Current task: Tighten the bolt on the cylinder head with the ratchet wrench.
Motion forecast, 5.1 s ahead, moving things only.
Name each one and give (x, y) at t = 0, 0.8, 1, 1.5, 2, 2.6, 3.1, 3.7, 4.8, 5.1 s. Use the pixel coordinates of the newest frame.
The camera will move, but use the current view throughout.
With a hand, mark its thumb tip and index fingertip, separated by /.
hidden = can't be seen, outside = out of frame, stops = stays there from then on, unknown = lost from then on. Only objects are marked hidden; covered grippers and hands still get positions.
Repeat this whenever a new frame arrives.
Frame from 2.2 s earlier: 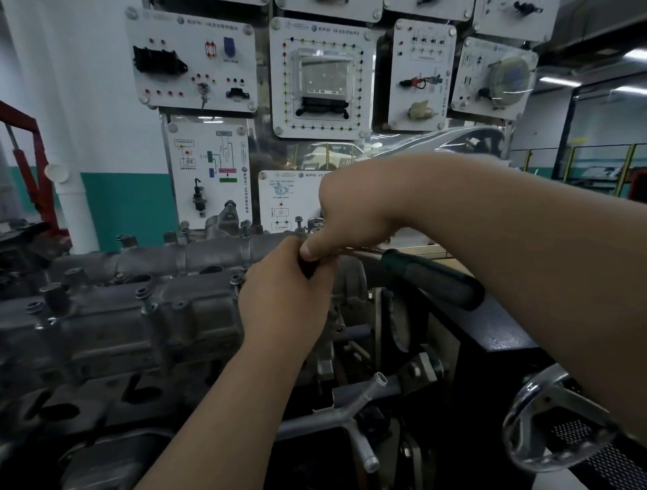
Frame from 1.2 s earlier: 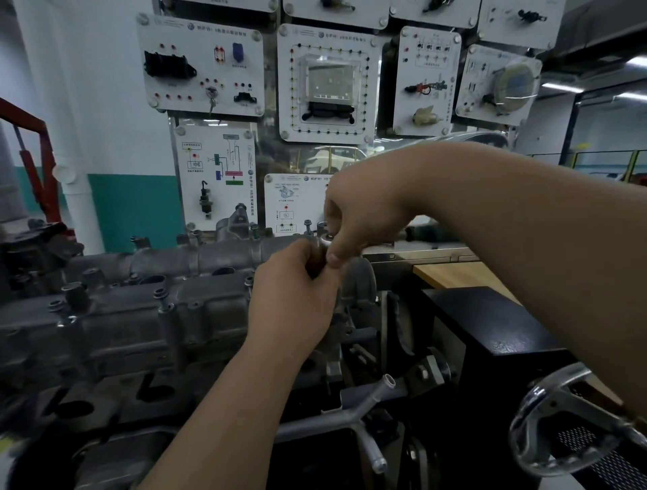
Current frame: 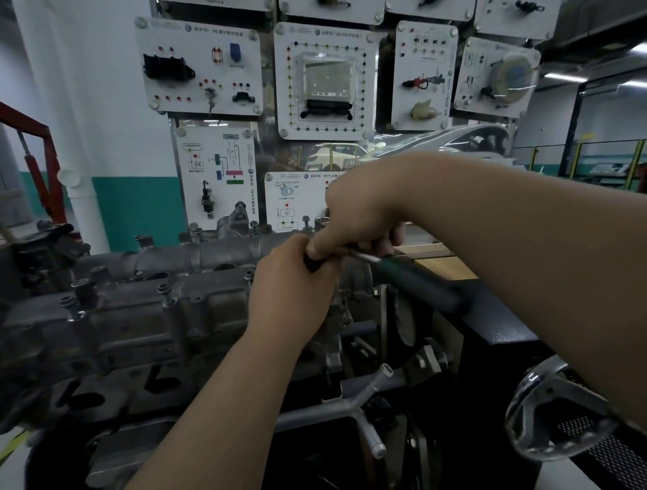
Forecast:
ratchet wrench with green and black handle: (386, 266) (355, 277) (398, 261) (396, 263) (404, 231) (324, 235) (312, 152) (234, 243) (306, 265) (284, 272)
left hand: (329, 249)/(326, 263) (328, 255)/(330, 257) (331, 249)/(322, 260) (331, 254)/(330, 267) (338, 250)/(335, 259) (339, 253)/(327, 265) (333, 173)/(324, 192) (247, 253)/(241, 264) (261, 247)/(252, 251) (251, 256)/(243, 268)
right hand: (304, 248)/(350, 250) (304, 250)/(350, 255) (311, 261)/(360, 254) (309, 261)/(365, 257) (318, 258)/(351, 251) (319, 255)/(352, 248) (295, 157)/(327, 183) (227, 237)/(271, 230) (232, 243)/(280, 243) (210, 245)/(270, 234)

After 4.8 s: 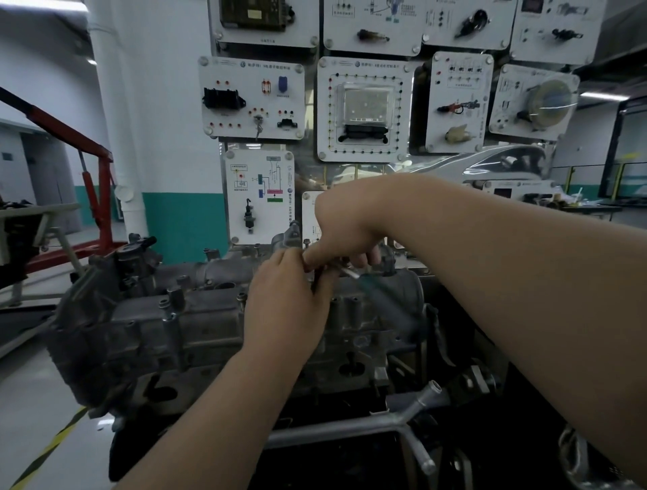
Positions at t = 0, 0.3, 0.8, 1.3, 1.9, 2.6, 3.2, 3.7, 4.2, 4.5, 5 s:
ratchet wrench with green and black handle: (366, 282) (347, 287) (387, 242) (386, 255) (279, 304) (327, 275) (345, 276) (377, 250) (363, 288) (302, 256) (307, 253)
left hand: (327, 264)/(316, 267) (318, 271)/(311, 282) (316, 263)/(315, 297) (318, 263)/(318, 297) (320, 260)/(323, 281) (313, 272)/(318, 279) (319, 265)/(316, 290) (322, 262)/(326, 282) (319, 271)/(324, 282) (316, 264)/(329, 278) (321, 263)/(328, 281)
right hand: (301, 260)/(345, 261) (284, 261)/(336, 253) (299, 267)/(325, 259) (299, 267)/(333, 256) (272, 259)/(329, 255) (290, 258)/(334, 257) (292, 267)/(347, 267) (296, 267)/(332, 264) (289, 266)/(329, 267) (302, 267)/(293, 255) (305, 268)/(309, 255)

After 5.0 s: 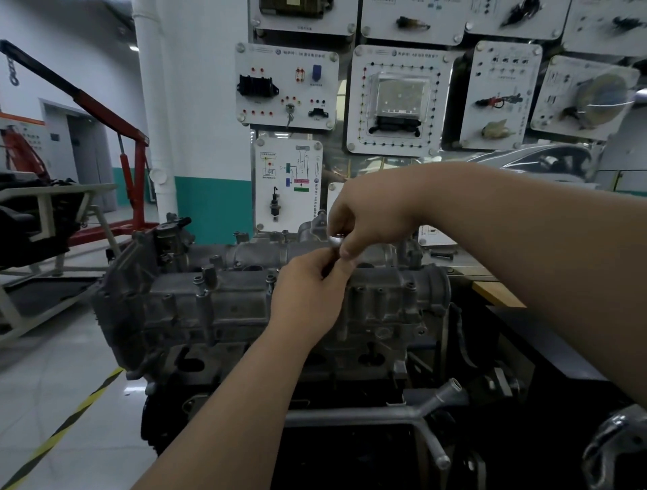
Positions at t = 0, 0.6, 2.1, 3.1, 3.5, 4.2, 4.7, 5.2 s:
ratchet wrench with green and black handle: (336, 241) (417, 241) (356, 277) (393, 291) (337, 246) (392, 278) (389, 266) (382, 292)
left hand: (350, 252)/(354, 270) (351, 251)/(351, 267) (345, 259)/(345, 262) (350, 260)/(345, 266) (346, 256)/(347, 274) (344, 262)/(345, 267) (350, 258)/(344, 270) (349, 266)/(343, 270)
right hand: (333, 255)/(337, 244) (329, 252)/(361, 247) (324, 256)/(372, 253) (332, 261)/(375, 258) (338, 263)/(338, 249) (317, 256)/(362, 251) (316, 256)/(333, 249) (308, 263)/(324, 250)

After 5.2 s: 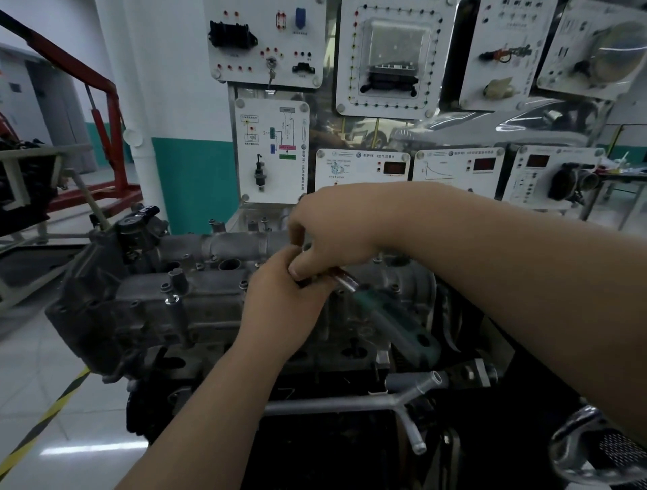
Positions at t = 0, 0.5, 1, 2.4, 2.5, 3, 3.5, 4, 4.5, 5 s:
ratchet wrench with green and black handle: (364, 296) (318, 244) (396, 259) (356, 276) (403, 262) (314, 248) (325, 269) (362, 273) (390, 261) (344, 285)
left hand: (328, 270)/(322, 272) (326, 259)/(321, 288) (326, 262)/(326, 276) (332, 265)/(325, 269) (333, 264)/(323, 274) (319, 262)/(319, 274) (314, 261)/(309, 266) (323, 261)/(318, 285) (326, 260)/(321, 286) (323, 269)/(321, 276)
right hand: (285, 267)/(303, 247) (303, 260)/(346, 249) (308, 270)/(343, 255) (298, 253)/(322, 251) (307, 258)/(319, 243) (306, 245)/(335, 248) (291, 242)/(336, 253) (296, 253)/(343, 255) (305, 257)/(342, 255) (295, 250)/(343, 251)

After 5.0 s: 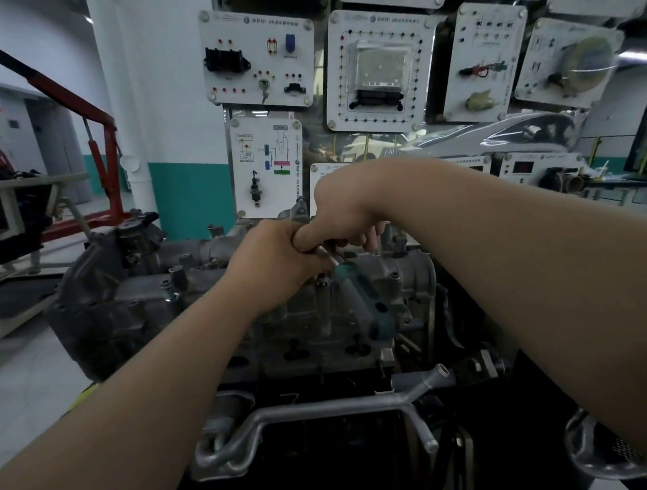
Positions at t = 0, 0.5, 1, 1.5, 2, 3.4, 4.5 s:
ratchet wrench with green and black handle: (345, 273) (318, 239) (345, 250) (332, 277) (316, 278) (392, 272) (393, 230)
left hand: (323, 258)/(321, 265) (333, 251)/(317, 269) (330, 256)/(309, 266) (325, 258)/(311, 267) (313, 253)/(308, 263) (336, 262)/(313, 270) (333, 260)/(318, 273)
right hand: (294, 241)/(342, 240) (321, 252)/(329, 239) (286, 247)/(329, 237) (296, 249)/(329, 252) (293, 245)/(327, 248) (314, 261)/(356, 249) (312, 250)/(342, 238)

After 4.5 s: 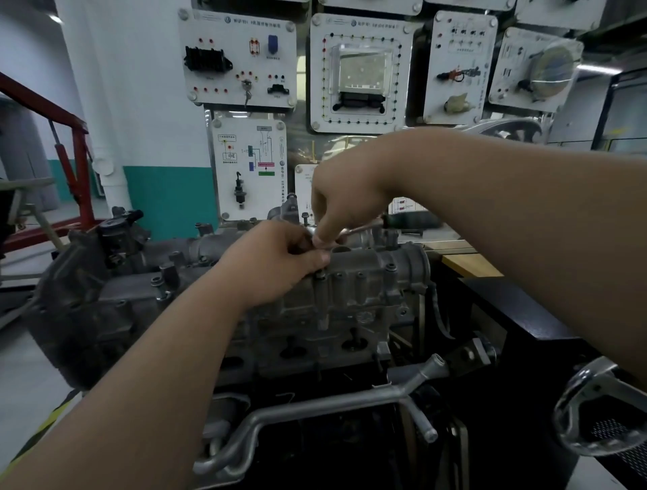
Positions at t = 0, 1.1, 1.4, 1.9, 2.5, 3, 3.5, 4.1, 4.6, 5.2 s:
ratchet wrench with green and black handle: (389, 220) (393, 228) (381, 244) (360, 261) (381, 239) (380, 215) (379, 218) (391, 227) (394, 230) (394, 232)
right hand: (309, 242)/(338, 230) (304, 243)/(317, 229) (293, 248)/(322, 239) (297, 243)/(326, 247) (290, 245)/(318, 237) (318, 251)/(316, 230) (312, 249)/(322, 239) (310, 254)/(322, 237) (306, 253)/(324, 240) (302, 245)/(337, 242)

